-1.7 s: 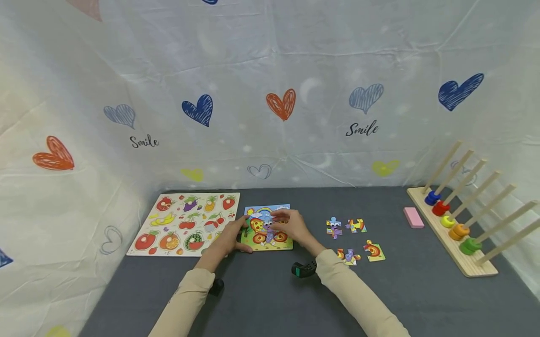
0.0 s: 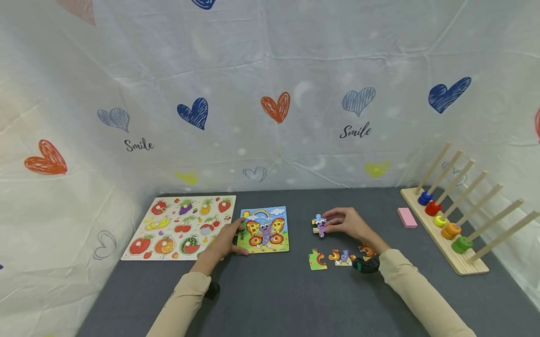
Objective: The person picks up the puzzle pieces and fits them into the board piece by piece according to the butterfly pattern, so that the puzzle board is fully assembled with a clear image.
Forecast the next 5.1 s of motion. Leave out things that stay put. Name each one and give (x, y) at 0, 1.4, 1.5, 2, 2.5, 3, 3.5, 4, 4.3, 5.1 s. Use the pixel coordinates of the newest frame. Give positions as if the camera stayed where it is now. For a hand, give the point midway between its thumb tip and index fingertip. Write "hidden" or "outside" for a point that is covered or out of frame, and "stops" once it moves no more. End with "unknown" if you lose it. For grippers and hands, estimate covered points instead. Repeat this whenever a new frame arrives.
blue and purple butterfly head puzzle piece: (320, 225) (268, 230) stops
right hand: (322, 223) (273, 224) (271, 224) (264, 225) (263, 226) (263, 228) (263, 228) (261, 226) (260, 227) (295, 219)

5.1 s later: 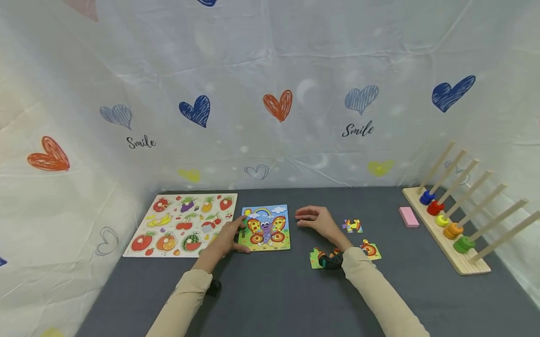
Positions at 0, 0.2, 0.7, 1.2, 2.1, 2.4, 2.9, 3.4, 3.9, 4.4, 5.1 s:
yellow upper wing puzzle piece: (353, 226) (353, 226) (353, 226) (353, 225) (332, 217) (319, 220) (295, 222) (280, 223) stops
right hand: (296, 218) (309, 217) (347, 215) (357, 224) (339, 217) (326, 219) (301, 221) (284, 222) (280, 223) (282, 222) (280, 218)

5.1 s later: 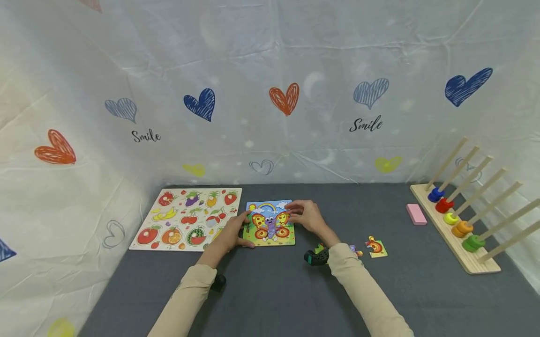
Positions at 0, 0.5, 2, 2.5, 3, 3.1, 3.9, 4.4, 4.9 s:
green corner puzzle piece: (320, 249) (320, 249) (320, 249) (320, 249) (323, 255) (322, 254) (314, 242) (310, 240) (280, 236)
right hand: (285, 214) (282, 218) (315, 233) (328, 253) (322, 255) (321, 253) (314, 242) (311, 241) (283, 235)

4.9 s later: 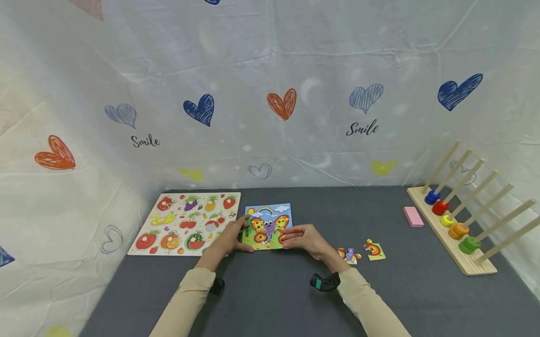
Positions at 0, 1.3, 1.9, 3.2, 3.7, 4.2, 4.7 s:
green corner puzzle piece: (278, 240) (257, 239) stops
purple butterfly body puzzle piece: (349, 256) (349, 256) (349, 256) (349, 256) (349, 254) (349, 254) (343, 243)
right hand: (282, 239) (252, 238) (256, 237) (339, 240) (348, 255) (349, 255) (346, 244)

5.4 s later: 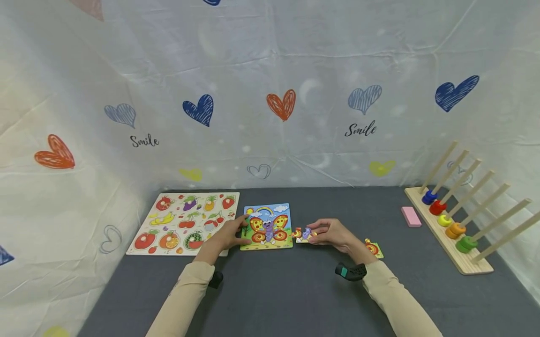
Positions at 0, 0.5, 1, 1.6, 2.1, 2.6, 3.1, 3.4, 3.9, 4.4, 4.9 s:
purple butterfly body puzzle piece: (305, 235) (277, 234) (270, 235) stops
orange lower wing puzzle piece: (373, 249) (373, 249) (373, 249) (373, 249) (373, 249) (373, 249) (373, 249) (373, 249) (374, 249) (370, 248) (355, 239)
right hand: (307, 235) (280, 234) (267, 236) (267, 237) (266, 232) (271, 231) (315, 225) (345, 227) (377, 244) (371, 248) (356, 241)

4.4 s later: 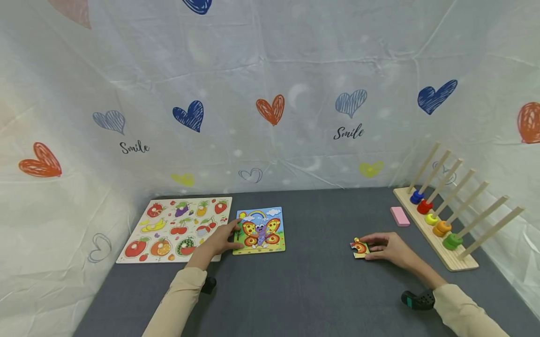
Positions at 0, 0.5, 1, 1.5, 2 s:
orange lower wing puzzle piece: (360, 248) (345, 240) (321, 238) (292, 236) (274, 239)
right hand: (362, 248) (347, 242) (323, 240) (294, 238) (275, 238)

